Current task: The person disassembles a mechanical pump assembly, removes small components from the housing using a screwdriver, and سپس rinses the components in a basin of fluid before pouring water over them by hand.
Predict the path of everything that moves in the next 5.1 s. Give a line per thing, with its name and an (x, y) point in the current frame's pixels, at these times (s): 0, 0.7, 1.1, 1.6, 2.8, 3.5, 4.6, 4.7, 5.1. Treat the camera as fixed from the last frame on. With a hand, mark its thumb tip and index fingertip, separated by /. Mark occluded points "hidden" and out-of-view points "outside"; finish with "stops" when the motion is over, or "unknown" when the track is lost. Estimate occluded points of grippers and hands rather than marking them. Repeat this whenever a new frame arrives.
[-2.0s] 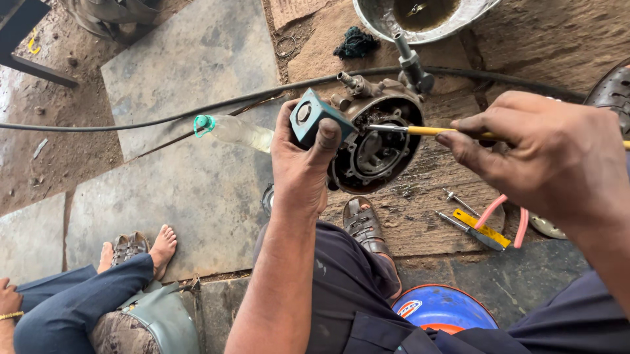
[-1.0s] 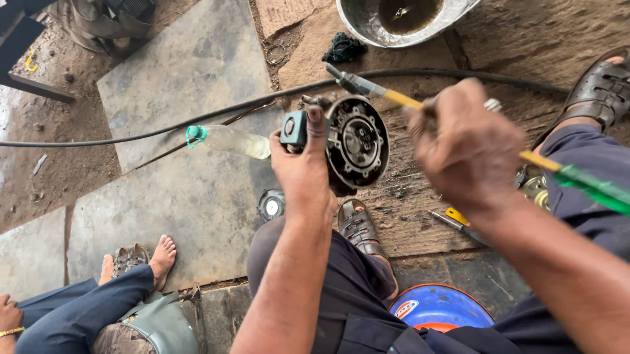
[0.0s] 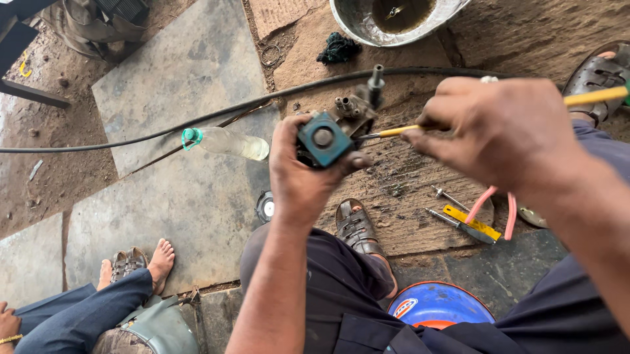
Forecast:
round metal pump housing with teal block: (340, 128) (349, 150) (346, 150) (343, 149) (351, 152) (350, 144) (352, 152) (350, 152) (340, 149)
long yellow screwdriver with green handle: (487, 114) (479, 115) (478, 123) (480, 135) (493, 114) (485, 140) (520, 114) (516, 117) (506, 121)
left hand: (371, 159)/(323, 122) (307, 134)/(303, 117) (311, 130)/(302, 119) (311, 129)/(301, 119) (292, 139)/(297, 117) (294, 141)/(292, 113) (258, 126)/(294, 113) (262, 125)/(290, 117) (273, 125)/(282, 122)
right hand: (409, 140)/(442, 132) (421, 140)/(452, 123) (406, 144)/(444, 133) (394, 142)/(419, 132) (452, 126)/(470, 104) (439, 143)/(454, 132) (476, 110)/(488, 103) (473, 116)/(489, 106) (463, 128)/(478, 114)

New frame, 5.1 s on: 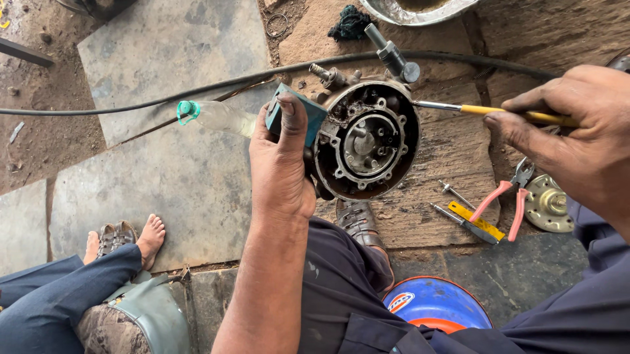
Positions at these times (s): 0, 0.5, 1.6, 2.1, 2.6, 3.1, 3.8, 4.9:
round metal pump housing with teal block: (357, 136) (361, 134) (367, 120) (380, 118) (359, 119) (354, 129) stops
long yellow screwdriver with green handle: (541, 117) (579, 101) (453, 121) (440, 126) (454, 115) (506, 93) (520, 86) (462, 114)
left hand: (287, 105)/(294, 102) (293, 107)/(293, 99) (392, 164)/(343, 111) (421, 170)/(355, 115) (361, 134)/(328, 101) (267, 98)/(286, 97) (270, 97)/(283, 97) (285, 99)/(290, 95)
right hand: (492, 121)/(509, 106) (517, 105)/(527, 104) (413, 122)/(422, 128) (405, 132)/(411, 134) (423, 123)/(430, 132) (455, 101)/(455, 92) (465, 86)/(470, 92) (415, 128)/(429, 127)

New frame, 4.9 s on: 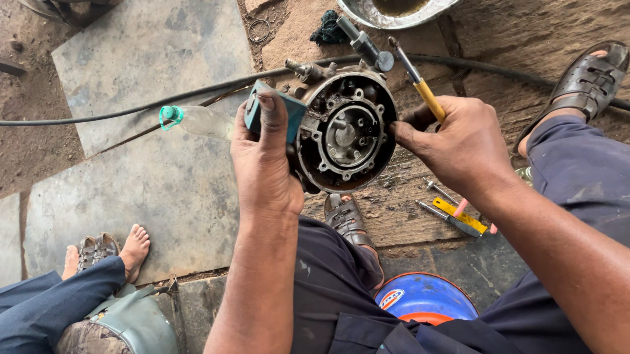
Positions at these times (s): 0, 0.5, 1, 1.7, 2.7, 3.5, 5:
long yellow screwdriver with green handle: (439, 114) (452, 108) (441, 124) (404, 183) (408, 201) (439, 163) (479, 158)
right hand: (395, 128)/(408, 127) (413, 123)/(421, 131) (396, 144)/(395, 136) (377, 197)/(365, 170) (379, 197)/(376, 183) (409, 173)/(421, 162) (417, 164)/(421, 157)

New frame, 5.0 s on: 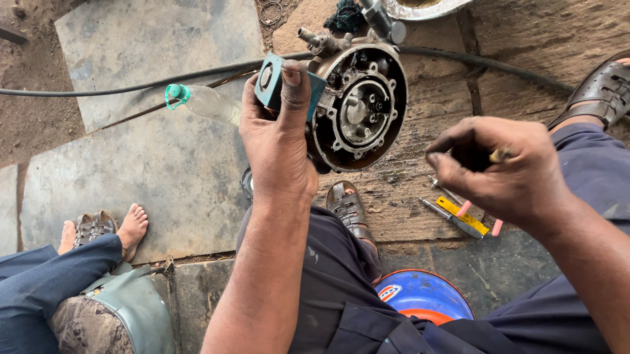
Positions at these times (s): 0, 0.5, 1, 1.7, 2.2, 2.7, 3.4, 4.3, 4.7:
round metal pump housing with teal block: (350, 106) (355, 101) (368, 102) (379, 105) (379, 106) (376, 107) (369, 104) (380, 103) (379, 103)
long yellow screwdriver with green handle: (500, 155) (465, 152) (427, 179) (424, 180) (430, 183) (469, 176) (441, 171) (417, 176) (444, 165)
left hand: (293, 80)/(287, 72) (293, 85)/(286, 73) (313, 87)/(301, 75) (327, 88)/(315, 72) (333, 88)/(318, 71) (334, 87)/(318, 72) (316, 82)/(307, 74) (344, 91)/(327, 73) (345, 90)/(327, 73)
right hand: (434, 158)/(439, 151) (424, 164)/(453, 164) (390, 194)/(383, 160) (389, 198)/(383, 167) (390, 186)/(392, 168) (408, 172)/(414, 159) (398, 192)/(406, 170) (385, 190)/(384, 165) (397, 168)/(400, 160)

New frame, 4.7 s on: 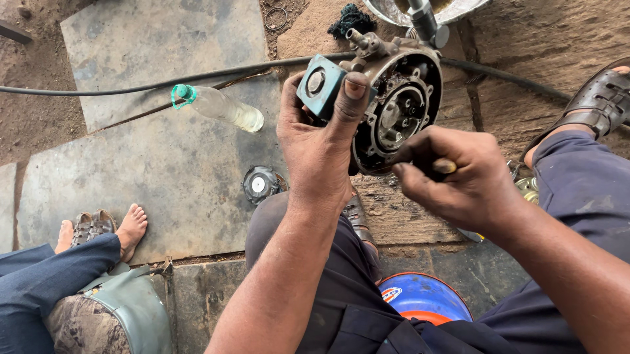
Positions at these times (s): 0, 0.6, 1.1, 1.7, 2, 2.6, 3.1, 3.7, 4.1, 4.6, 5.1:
round metal pump housing with teal block: (384, 104) (379, 106) (388, 106) (389, 107) (385, 105) (391, 106) (386, 107) (374, 108) (372, 110) (393, 104) (389, 110)
long yellow screwdriver with green handle: (446, 166) (444, 174) (426, 176) (450, 159) (431, 189) (424, 167) (413, 167) (451, 211) (451, 187) (440, 138) (460, 143)
left hand: (353, 91)/(333, 75) (322, 79)/(317, 72) (329, 80)/(324, 73) (338, 81)/(328, 74) (334, 79)/(325, 75) (345, 82)/(333, 75) (337, 82)/(327, 78) (316, 84)/(309, 80) (306, 87)/(306, 82) (368, 90)/(345, 88) (350, 83)/(334, 87)
right hand: (399, 169)/(402, 162) (399, 187)/(396, 171) (379, 182)/(380, 165) (399, 170)/(401, 167) (394, 204)/(397, 193) (370, 171)/(367, 151) (374, 171)/(379, 166) (415, 244)/(426, 238) (408, 209)/(417, 204) (384, 140)/(381, 139) (404, 144)/(408, 149)

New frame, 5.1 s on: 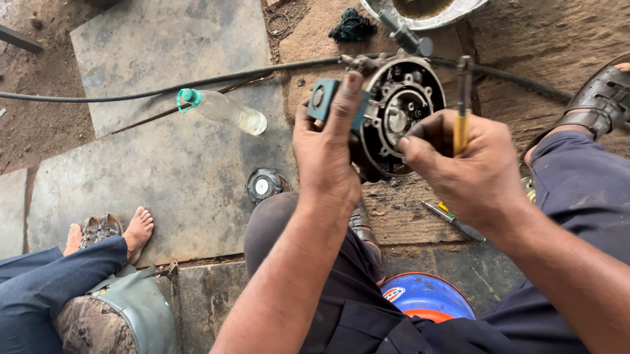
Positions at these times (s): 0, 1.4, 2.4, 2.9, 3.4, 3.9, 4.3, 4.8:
round metal pump housing with teal block: (389, 111) (410, 123) (410, 139) (406, 137) (408, 140) (403, 137) (402, 139) (399, 141)
long yellow screwdriver with green handle: (460, 143) (446, 166) (524, 107) (479, 124) (600, 55) outside (508, 104) (479, 139)
left hand: (350, 85)/(335, 90) (377, 111)/(359, 101) (351, 90)/(353, 90) (368, 103)/(359, 94) (351, 90)/(350, 91) (334, 90)/(343, 90) (366, 102)/(355, 94) (391, 113)/(371, 102)
right hand: (404, 144)/(408, 149) (405, 146)/(418, 134) (467, 116)/(468, 98) (439, 137)/(451, 111) (521, 66)/(544, 72) (555, 39)/(560, 49) (443, 119)/(447, 105) (446, 143)/(439, 111)

